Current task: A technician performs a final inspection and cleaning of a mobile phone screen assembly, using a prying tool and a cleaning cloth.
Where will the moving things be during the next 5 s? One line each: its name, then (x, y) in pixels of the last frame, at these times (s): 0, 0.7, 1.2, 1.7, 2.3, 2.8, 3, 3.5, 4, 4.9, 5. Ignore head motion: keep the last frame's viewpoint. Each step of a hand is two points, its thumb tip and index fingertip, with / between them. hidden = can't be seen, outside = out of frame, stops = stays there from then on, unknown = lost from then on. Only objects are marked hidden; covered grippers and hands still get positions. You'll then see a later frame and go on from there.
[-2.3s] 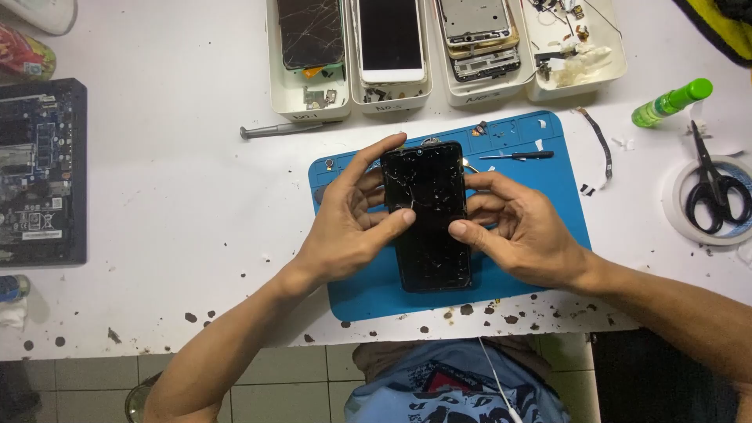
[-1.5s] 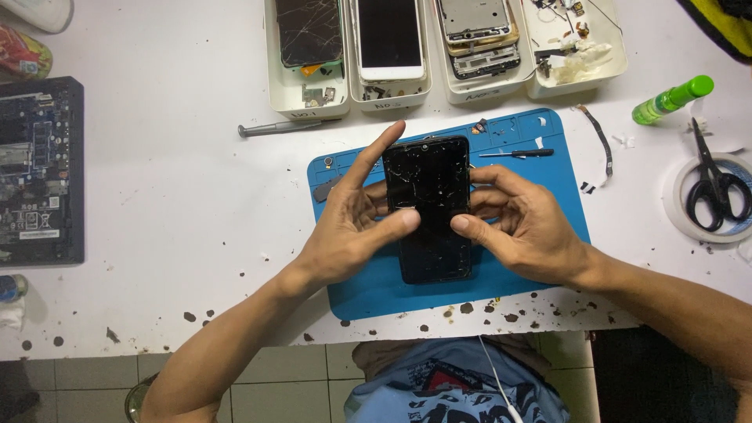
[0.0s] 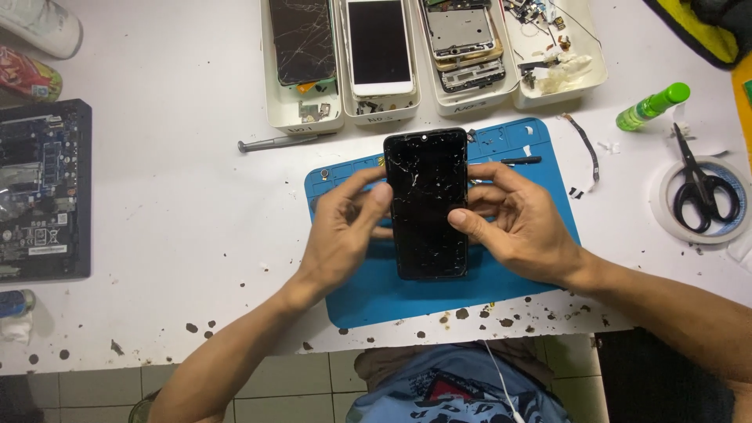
cracked black phone screen: (428, 206) (423, 220) (420, 236) (421, 249) (417, 245) (419, 246) (425, 223) (445, 191) (436, 211) (437, 236) (437, 236)
left hand: (388, 194)/(397, 170) (406, 212)/(393, 145) (380, 182)/(393, 168) (382, 182)/(393, 183) (398, 209)/(390, 183) (348, 155)/(363, 155) (367, 167)/(362, 162) (344, 173)/(366, 163) (311, 140)/(354, 155) (361, 183)/(410, 180) (364, 187)/(411, 180)
right hand: (455, 219)/(458, 178) (451, 230)/(443, 191) (446, 239)/(432, 201) (442, 248)/(425, 211) (445, 246)/(431, 212) (452, 243)/(436, 209) (458, 223)/(444, 191) (478, 192)/(466, 158) (463, 205)/(449, 172) (411, 205)/(406, 184) (401, 201)/(393, 182)

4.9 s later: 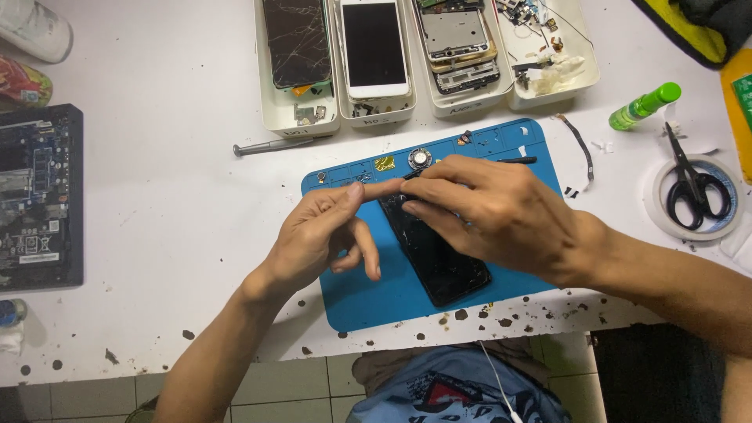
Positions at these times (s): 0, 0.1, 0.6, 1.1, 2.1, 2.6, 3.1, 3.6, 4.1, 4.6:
left hand: (359, 187)/(408, 183) (362, 191)/(408, 183) (379, 213)/(417, 188) (383, 204)/(394, 205) (369, 198)/(434, 210) (369, 228)/(429, 184) (431, 278)/(423, 177) (440, 287)/(424, 184) (340, 214)/(419, 173) (347, 223)/(442, 202)
right hand: (410, 208)/(404, 187) (400, 204)/(392, 186) (405, 192)/(411, 191) (484, 134)/(491, 128) (421, 208)/(416, 205) (422, 205)/(426, 201) (427, 207)/(425, 192) (437, 208)/(436, 212) (485, 129)/(498, 122) (437, 217)/(436, 204)

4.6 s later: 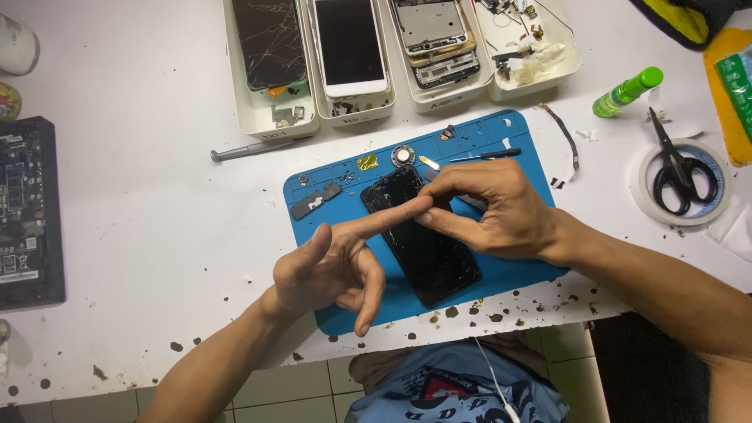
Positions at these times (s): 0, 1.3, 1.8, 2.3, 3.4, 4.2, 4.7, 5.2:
left hand: (322, 231)/(424, 202) (379, 229)/(398, 209) (334, 191)/(351, 183) (378, 267)/(426, 219) (355, 267)/(429, 224) (351, 268)/(428, 218) (384, 296)/(426, 201) (412, 300)/(431, 208)
right hand: (418, 218)/(418, 205) (439, 184)/(433, 185) (410, 257)/(425, 184) (418, 224)/(403, 213) (421, 221)/(408, 215) (422, 222)/(417, 216) (422, 213)/(422, 210) (419, 217)/(422, 216)

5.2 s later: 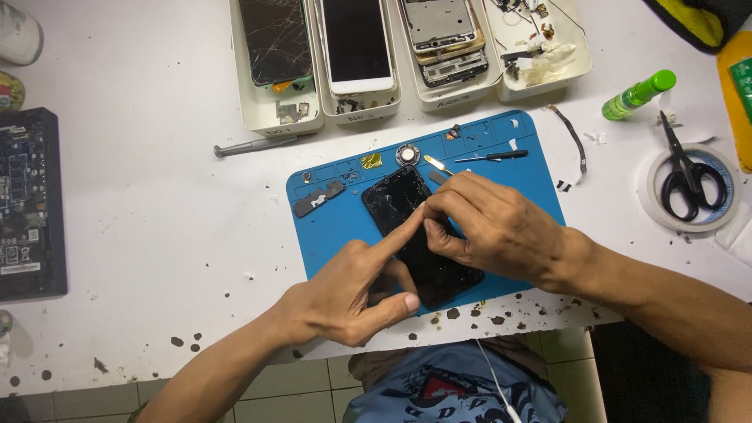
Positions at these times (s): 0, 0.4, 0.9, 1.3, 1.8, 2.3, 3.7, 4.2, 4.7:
left hand: (413, 301)/(434, 208) (398, 236)/(406, 201) (390, 224)/(399, 213) (380, 218)/(399, 207) (398, 225)/(416, 215) (358, 197)/(369, 190) (326, 167)/(337, 161) (344, 180)/(351, 175) (337, 177)/(354, 170)
right hand: (422, 217)/(424, 216) (461, 177)/(471, 194) (447, 160)/(448, 159) (432, 187)/(428, 179) (412, 218)/(409, 216) (463, 168)/(487, 191) (444, 211)/(415, 191) (438, 215)/(415, 207) (450, 206)/(425, 191)

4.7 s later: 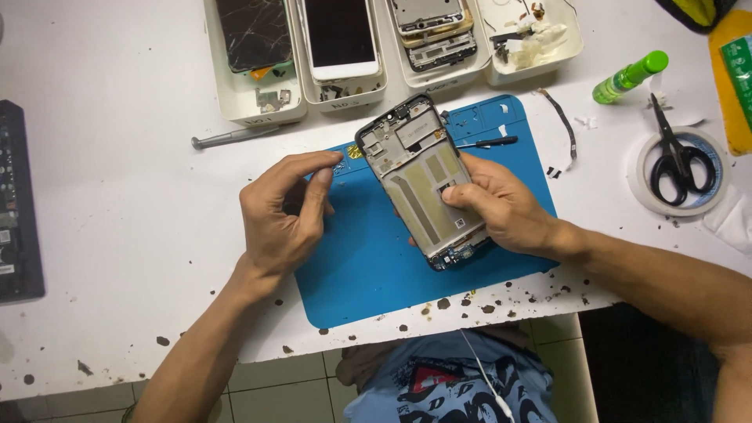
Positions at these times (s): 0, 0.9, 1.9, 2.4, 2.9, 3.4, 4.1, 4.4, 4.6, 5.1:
cracked black phone screen: hidden hidden hidden hidden hidden (380, 201) (399, 206) (398, 195) (404, 198) (413, 188)
phone midframe with metal plate: (424, 182) (426, 177) (411, 203) (408, 199) (407, 194) (356, 182) (344, 199) (334, 182) (327, 176) (346, 208)
left hand: (321, 168)/(338, 161) (329, 177)/(352, 174) (360, 202)/(371, 179) (363, 202)/(371, 173) (362, 197)/(365, 157) (416, 240)/(328, 136) (401, 258)/(341, 133) (386, 243)/(293, 124) (379, 240)/(308, 131) (362, 235)/(294, 132)
right hand: (438, 197)/(413, 182) (446, 188)/(417, 165) (428, 211)/(396, 189) (428, 209)/(396, 181) (436, 209)/(410, 190) (408, 222)/(379, 180) (409, 281)/(411, 179) (429, 228)/(423, 168) (444, 213)/(438, 190) (457, 221)/(448, 182)

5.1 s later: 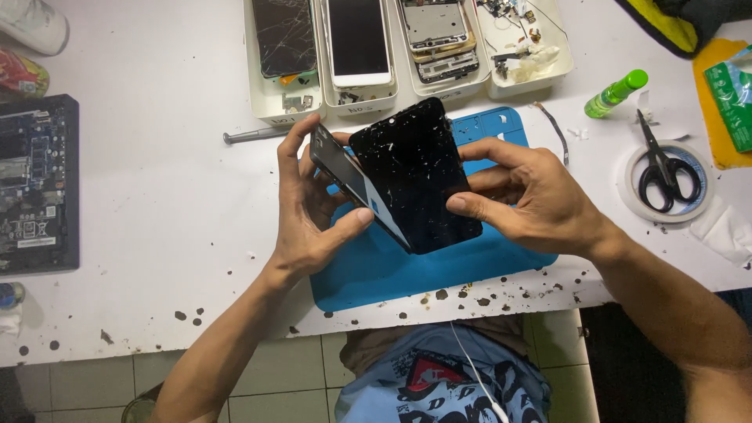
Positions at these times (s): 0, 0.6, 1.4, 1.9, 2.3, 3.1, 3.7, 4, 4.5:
cracked black phone screen: (415, 175) (548, 160) (466, 138) (460, 148) (449, 165) (431, 197) (471, 145) (460, 154) (452, 153)
phone midframe with metal plate: (356, 188) (359, 200) (375, 224) (383, 233) stops
left hand: (368, 212)/(315, 121) (342, 199)/(332, 121) (376, 222)/(337, 157) (363, 176)/(357, 174) (374, 161)/(366, 151) (364, 156)/(377, 147) (336, 143)/(340, 129) (390, 242)/(395, 166) (371, 235)/(396, 157)
right hand: (454, 207)/(447, 173) (554, 148)/(481, 145) (521, 90)/(409, 130) (509, 103)/(407, 139) (493, 115)/(400, 157) (467, 143)/(385, 196) (478, 138)/(448, 126) (474, 143)/(460, 120) (472, 142)/(459, 122)

